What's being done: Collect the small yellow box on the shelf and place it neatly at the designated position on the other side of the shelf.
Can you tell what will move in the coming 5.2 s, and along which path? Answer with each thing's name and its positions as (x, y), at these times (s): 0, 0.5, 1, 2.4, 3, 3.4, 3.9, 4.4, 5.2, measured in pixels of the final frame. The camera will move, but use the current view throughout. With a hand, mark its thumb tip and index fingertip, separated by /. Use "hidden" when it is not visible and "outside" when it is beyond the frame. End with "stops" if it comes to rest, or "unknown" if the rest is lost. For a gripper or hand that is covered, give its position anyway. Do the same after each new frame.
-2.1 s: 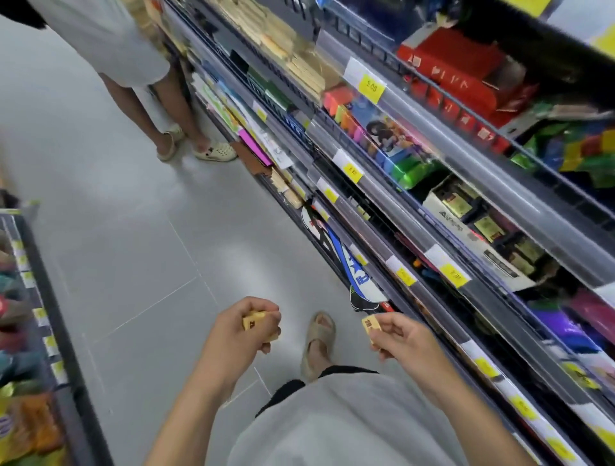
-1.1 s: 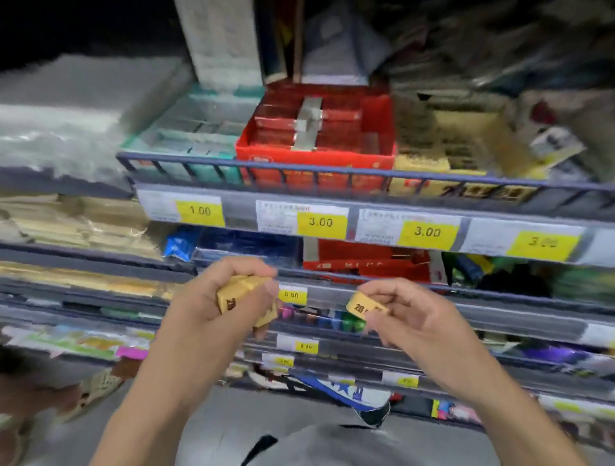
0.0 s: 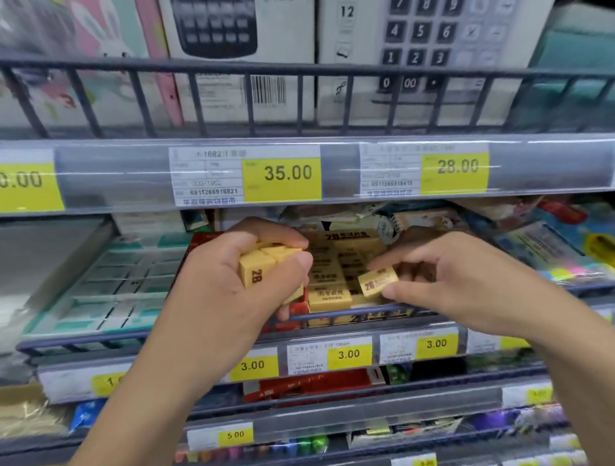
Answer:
small yellow 2B eraser box: (378, 281) (369, 298) stops
bunch of small yellow eraser boxes: (270, 270) (278, 269) (289, 269) (291, 257) (295, 258) (297, 254) (291, 254) (281, 258) (298, 258)
small yellow 2B eraser box: hidden hidden hidden (389, 236) (381, 254) (382, 254) hidden hidden hidden
small yellow 2B eraser box: hidden hidden hidden hidden hidden (317, 254) (326, 260) (356, 245) (387, 270)
left hand: (307, 259)/(305, 241) (308, 259)/(312, 247) (323, 257)/(319, 244) (307, 253)/(309, 237) (326, 249)/(326, 241) (324, 252)/(327, 236) (327, 254)/(330, 245) (303, 260)/(315, 245) (330, 263)/(332, 244)
right hand: (378, 286)/(363, 269) (363, 284)/(357, 286) (357, 293)/(359, 286) (382, 250)/(371, 220) (365, 264)/(361, 258) (369, 258)/(360, 250) (322, 287)/(316, 257) (357, 272)/(357, 266) (380, 281)/(371, 269)

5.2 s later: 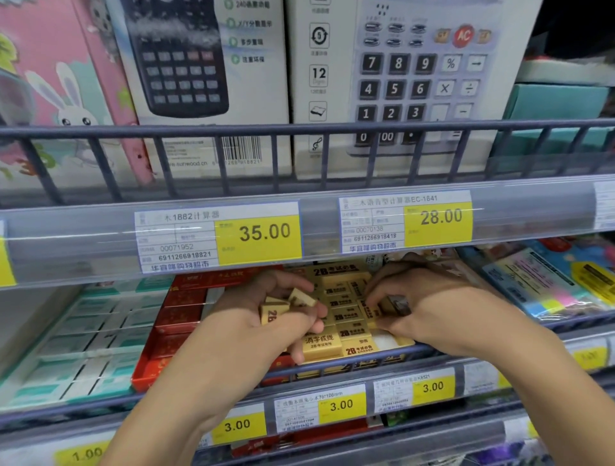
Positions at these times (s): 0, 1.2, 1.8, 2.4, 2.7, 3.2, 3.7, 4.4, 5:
bunch of small yellow eraser boxes: (283, 306) (277, 312) (273, 308) (272, 305) (266, 293) (273, 294) (273, 293) (273, 293) (290, 306)
small yellow 2B eraser box: (303, 299) (326, 303) (331, 296) (321, 312) (368, 294) (387, 326) (387, 331) (386, 338) hidden
left hand: (317, 310)/(319, 290) (322, 303)/(321, 286) (327, 303)/(320, 290) (320, 297)/(313, 290) (295, 295)/(297, 283) (283, 299)/(289, 275) (284, 299)/(289, 274) (281, 297)/(289, 277) (294, 282)/(313, 290)
right hand: (371, 318)/(361, 305) (330, 336)/(358, 334) (327, 328)/(325, 290) (325, 335)/(329, 310) (374, 315)/(363, 288) (390, 335)/(382, 322) (381, 328)/(370, 315) (371, 331)/(363, 317) (323, 322)/(319, 289)

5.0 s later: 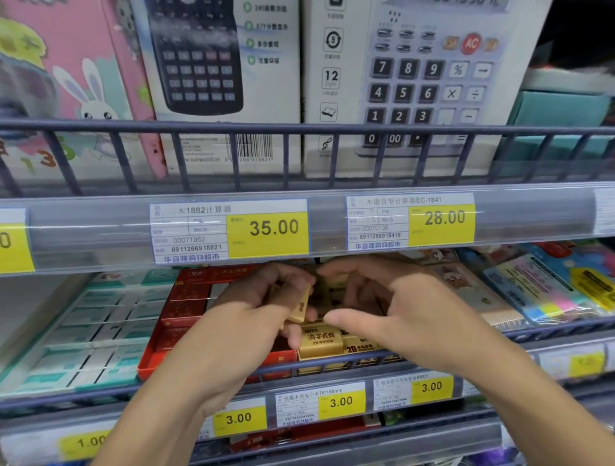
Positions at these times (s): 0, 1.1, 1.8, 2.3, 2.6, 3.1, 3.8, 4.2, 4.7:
small yellow 2B eraser box: (299, 304) (334, 270) (336, 287) hidden hidden hidden (339, 288) stops
small yellow 2B eraser box: hidden (270, 311) (285, 290) (287, 289) (299, 295) (311, 285) (345, 296) (345, 300) (351, 363)
left hand: (298, 279)/(317, 287) (282, 291)/(295, 279) (293, 305)/(296, 270) (294, 306)/(311, 279) (299, 306)/(307, 270) (304, 294)/(308, 281) (312, 330)/(300, 336) (310, 329)/(298, 339) outside
right hand: (326, 319)/(323, 287) (346, 287)/(344, 286) (344, 278)/(333, 276) (294, 330)/(277, 264) (295, 317)/(283, 273) (320, 311)/(317, 292) (351, 295)/(343, 291) (343, 296)/(337, 290) outside

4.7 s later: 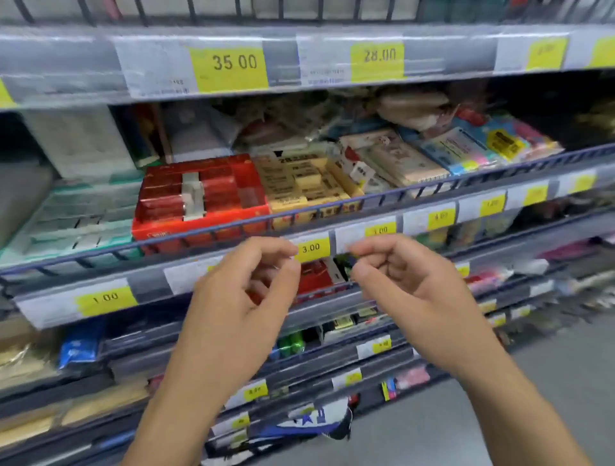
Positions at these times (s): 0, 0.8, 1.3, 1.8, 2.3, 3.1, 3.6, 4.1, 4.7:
small yellow 2B eraser box: hidden hidden hidden hidden hidden outside (613, 106) outside outside
left hand: (297, 258)/(306, 257) outside outside (606, 351)/(602, 355) outside outside outside outside outside
right hand: (358, 271)/(351, 258) outside outside outside outside outside (614, 110)/(609, 100) outside outside/(610, 118)

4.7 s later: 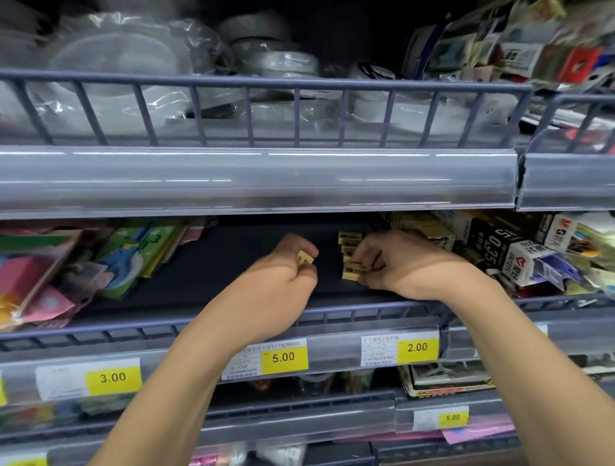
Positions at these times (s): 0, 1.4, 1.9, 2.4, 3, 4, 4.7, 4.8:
small yellow 2B eraser box: (305, 258) (290, 260) hidden hidden hidden hidden hidden hidden
small yellow 2B eraser box: (352, 258) (357, 267) (284, 248) hidden hidden hidden hidden hidden
small yellow 2B eraser box: (350, 249) (350, 249) (352, 249) (354, 248) (351, 263) (272, 246) hidden hidden
small yellow 2B eraser box: (350, 237) (350, 237) (350, 237) (350, 237) (350, 237) (350, 237) (350, 260) (354, 258)
left hand: (313, 260)/(319, 252) (327, 252)/(311, 249) (315, 241)/(308, 242) (288, 266)/(301, 253) (310, 254)/(304, 252) (307, 249)/(299, 236) (308, 256)/(291, 258) (307, 257)/(291, 258)
right hand: (355, 280)/(350, 262) (358, 276)/(349, 256) (295, 277)/(288, 244) (351, 260)/(346, 229) (351, 270)/(346, 254) (278, 285)/(279, 249) (350, 259)/(349, 253) (350, 266)/(353, 246)

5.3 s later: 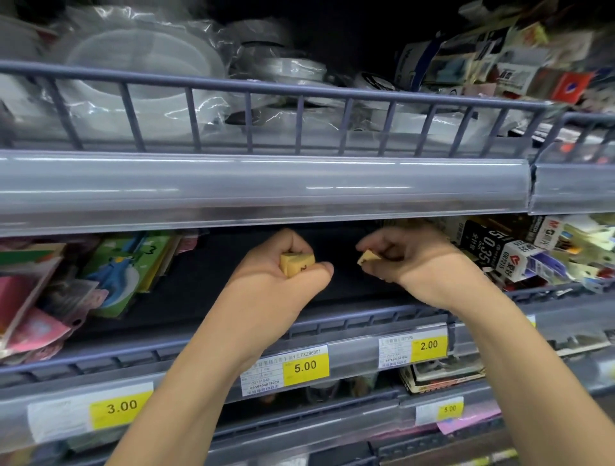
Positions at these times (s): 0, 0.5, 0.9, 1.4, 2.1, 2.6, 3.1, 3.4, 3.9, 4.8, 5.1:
small yellow 2B eraser box: (369, 258) (361, 420) outside outside hidden hidden hidden outside hidden outside outside
bunch of small yellow eraser boxes: (297, 263) (280, 432) outside outside hidden hidden hidden hidden hidden hidden hidden
left hand: (332, 263)/(312, 270) (325, 446)/(300, 445) outside outside unknown
right hand: (361, 267)/(357, 249) (358, 427)/(349, 393) outside outside unknown

